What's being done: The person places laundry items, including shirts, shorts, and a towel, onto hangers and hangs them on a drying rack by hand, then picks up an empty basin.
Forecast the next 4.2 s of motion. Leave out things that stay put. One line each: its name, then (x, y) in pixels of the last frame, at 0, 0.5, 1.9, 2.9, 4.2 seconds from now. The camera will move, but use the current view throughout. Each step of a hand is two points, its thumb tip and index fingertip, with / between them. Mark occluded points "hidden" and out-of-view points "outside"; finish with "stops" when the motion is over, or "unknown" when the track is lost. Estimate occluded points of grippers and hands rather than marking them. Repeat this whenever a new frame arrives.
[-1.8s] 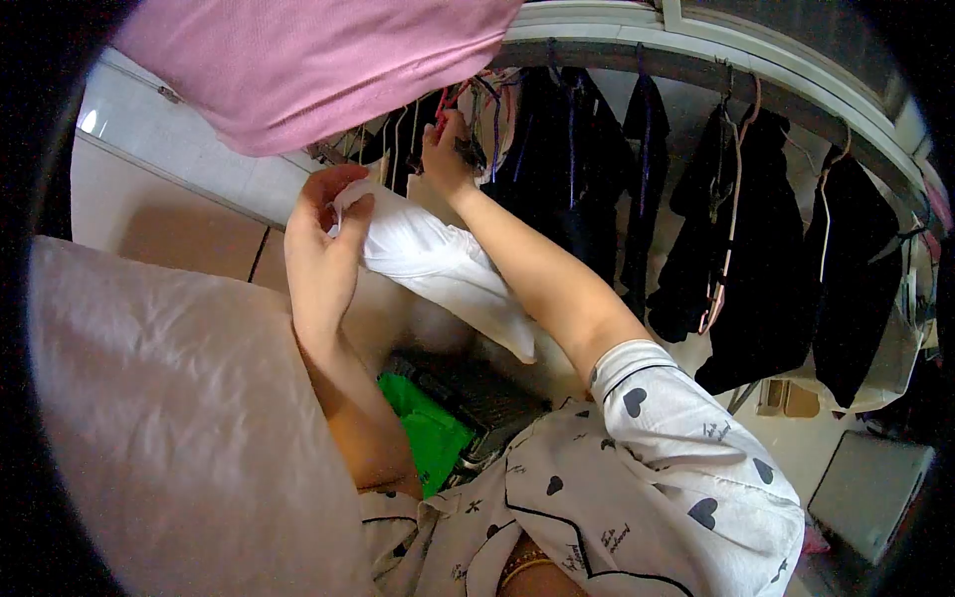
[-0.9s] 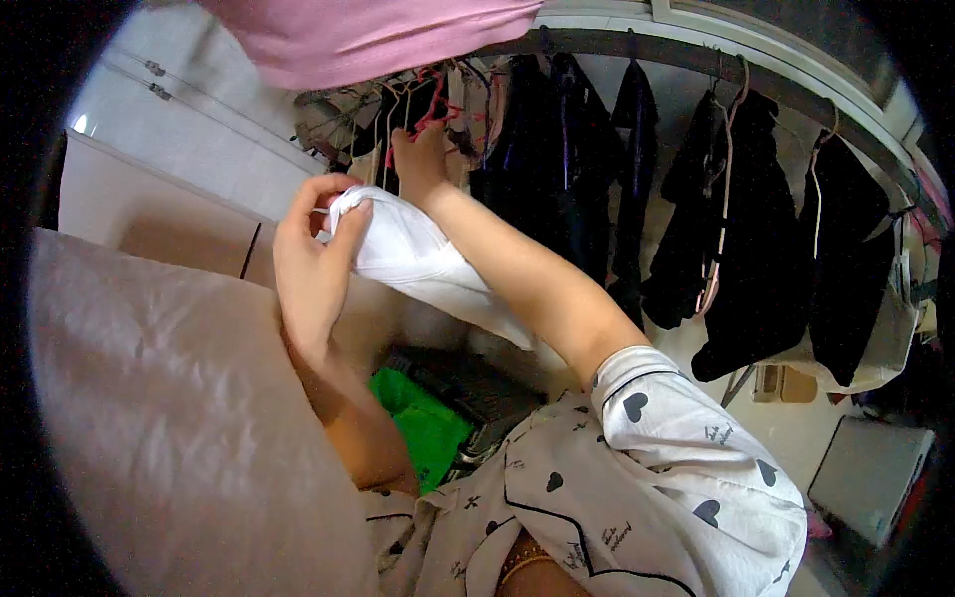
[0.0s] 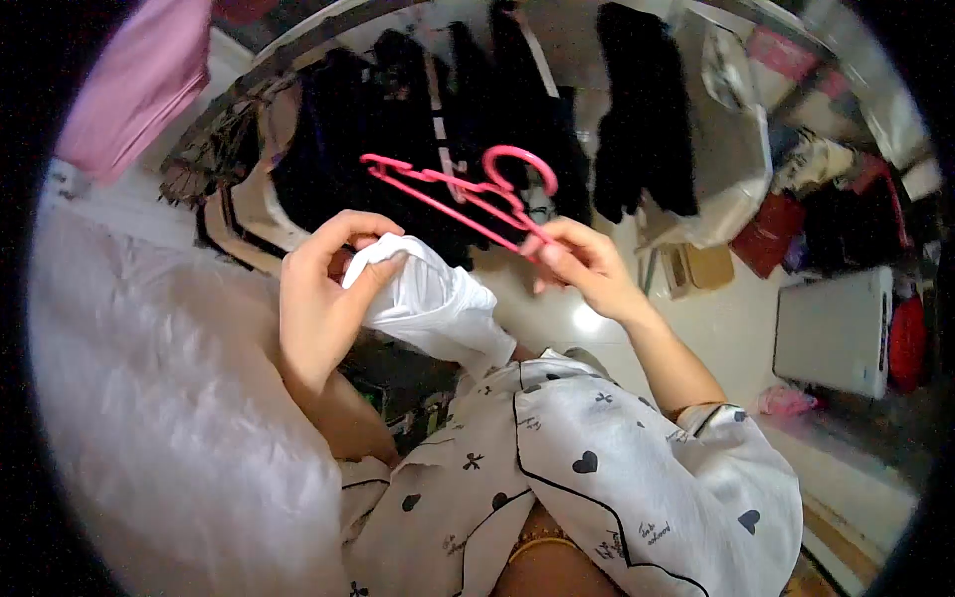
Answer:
white printed T-shirt: (430, 306) (576, 271) (884, 300) (876, 322) (893, 316)
pink plastic hanger: (466, 194) (650, 307) (922, 336) (916, 280) hidden
left hand: (395, 258)/(390, 234) (589, 220)/(581, 208) (920, 273)/(923, 258) (905, 262)/(907, 250) (918, 198)/(909, 195)
right hand: (546, 250)/(529, 248) (683, 365)/(670, 355) (861, 397)/(864, 366) (896, 327)/(910, 311) (927, 354)/(931, 341)

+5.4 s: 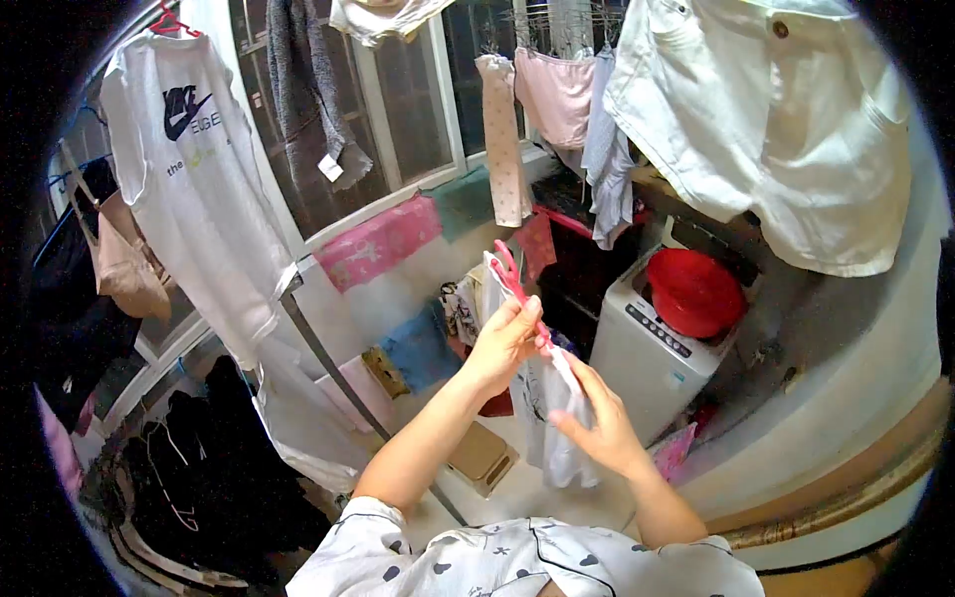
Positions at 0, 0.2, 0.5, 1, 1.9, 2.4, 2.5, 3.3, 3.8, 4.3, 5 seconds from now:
white printed T-shirt: (545, 396) (524, 362) (505, 343) (458, 213) (356, 73) (334, 80) (332, 83) (392, 275) stops
pink plastic hanger: (512, 284) (514, 269) (470, 210) (409, 52) outside outside outside hidden hidden hidden hidden
gray towel: (310, 90) (310, 90) (310, 90) (310, 90) (278, 101) (272, 110) (275, 104) (271, 123) (283, 120) (305, 136) (371, 130)
left hand: (532, 301)/(540, 316) (535, 281)/(541, 294) (489, 220)/(503, 237) (341, 75)/(344, 63) outside outside outside outside (284, 72)/(263, 55) (254, 111)/(244, 85) (396, 133)/(366, 123)
right hand: (556, 410)/(568, 354) (571, 359)/(574, 330) (543, 269)/(540, 250) (478, 70)/(477, 72) outside outside outside (247, 81)/(278, 70) (292, 76)/(306, 109) (314, 142)/(316, 166) (387, 184)/(383, 194)

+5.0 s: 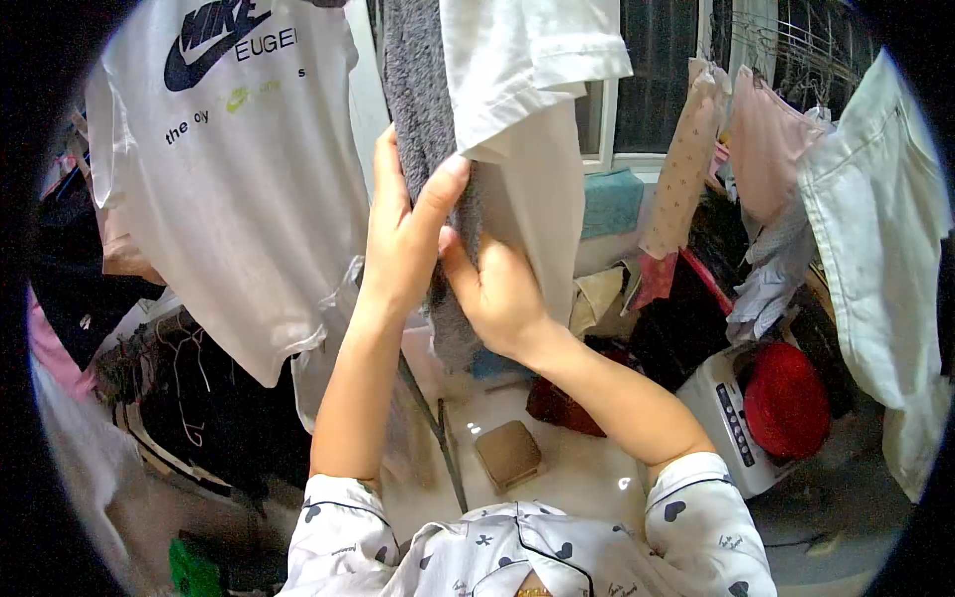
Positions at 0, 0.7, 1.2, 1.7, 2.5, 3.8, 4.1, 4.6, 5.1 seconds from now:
gray towel: (430, 134) (533, 414) (590, 498) (619, 491) (493, 484) (452, 452) (430, 436) (429, 372) (396, 317)
left hand: (463, 158)/(427, 117) (495, 383)/(508, 377) (544, 455)/(563, 461) (604, 484)/(590, 439) (481, 478)/(469, 460) (387, 449)/(382, 455) (403, 449)/(396, 447) (405, 359)/(399, 364) (346, 294)/(324, 285)
right hand: (441, 235)/(440, 236) (539, 468)/(540, 462) (609, 472)/(584, 460) (648, 423)/(599, 426) (521, 496)/(521, 479) (513, 411)/(516, 397) (491, 357)/(482, 347) (452, 271)/(452, 259) (355, 208)/(353, 201)

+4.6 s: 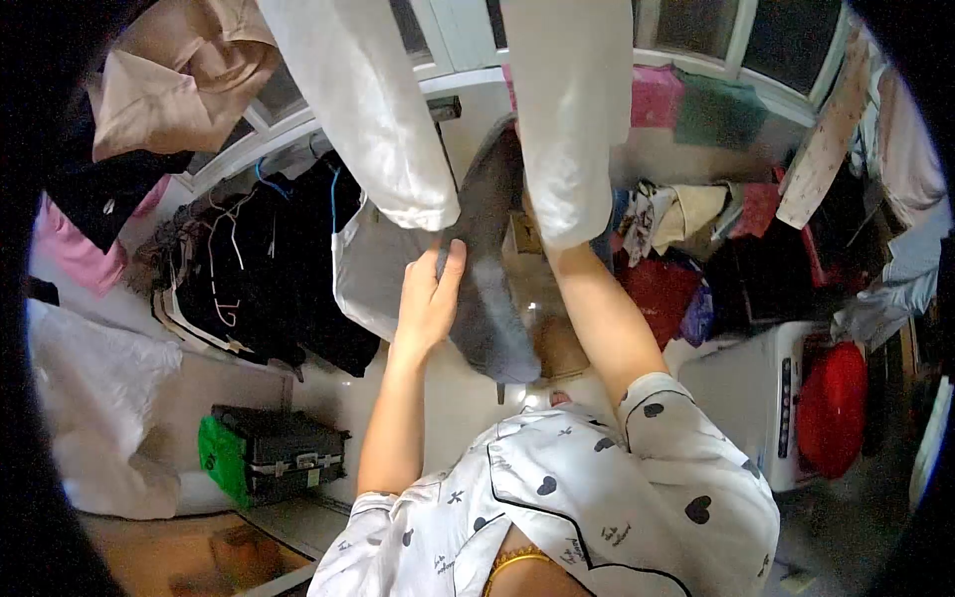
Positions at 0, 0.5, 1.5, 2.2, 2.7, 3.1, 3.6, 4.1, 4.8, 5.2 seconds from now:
gray towel: (489, 261) (457, 184) (474, 184) (476, 196) stops
red plastic basin: (830, 409) (830, 409) (830, 409) (830, 409) (830, 409) (830, 409) (832, 408) (809, 402) (688, 470) (653, 528)
left hand: (459, 246)/(451, 248) (391, 153)/(364, 142) (440, 261)/(431, 260) (525, 359)/(528, 351) (642, 397)/(647, 389) (749, 440)/(753, 436) (767, 458)/(772, 454) (772, 446)/(757, 436) (640, 485)/(641, 483) (612, 528)/(614, 527)
right hand: (538, 137)/(540, 122) (414, 50)/(413, 43) (547, 228)/(555, 215) (595, 356)/(596, 345) (711, 413)/(710, 404) (800, 452)/(793, 444) (827, 454)/(821, 447) (793, 482)/(791, 473) (666, 564)/(661, 564) outside

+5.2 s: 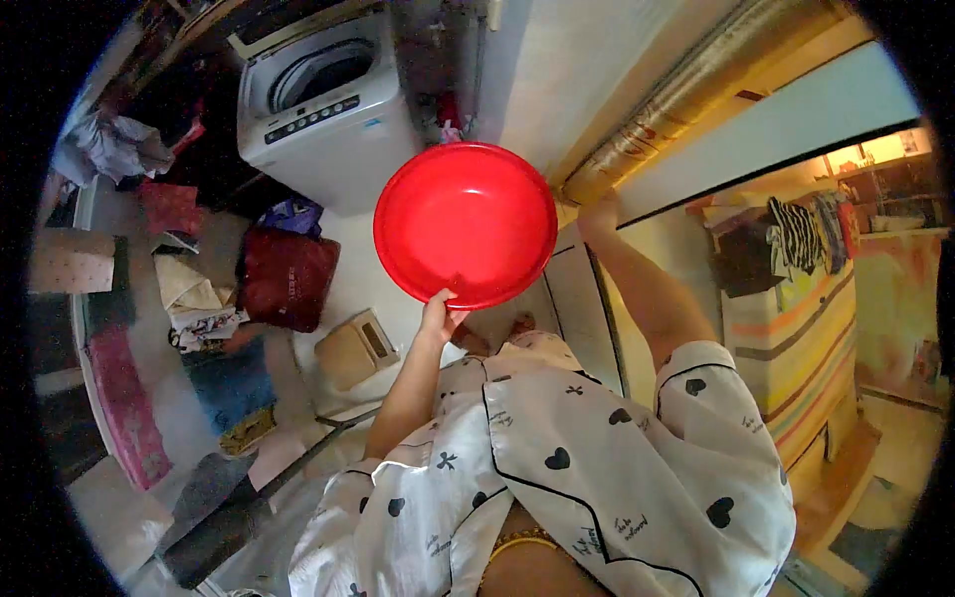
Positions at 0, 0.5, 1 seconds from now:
red plastic basin: (464, 225) (487, 246) (506, 246)
sliding glass door: (761, 284) (776, 290) (798, 337)
left hand: (452, 293)/(456, 287) (490, 310)/(491, 306) (495, 301)/(496, 299)
right hand: (592, 214)/(595, 210) (605, 193)/(595, 192) (604, 259)/(609, 254)

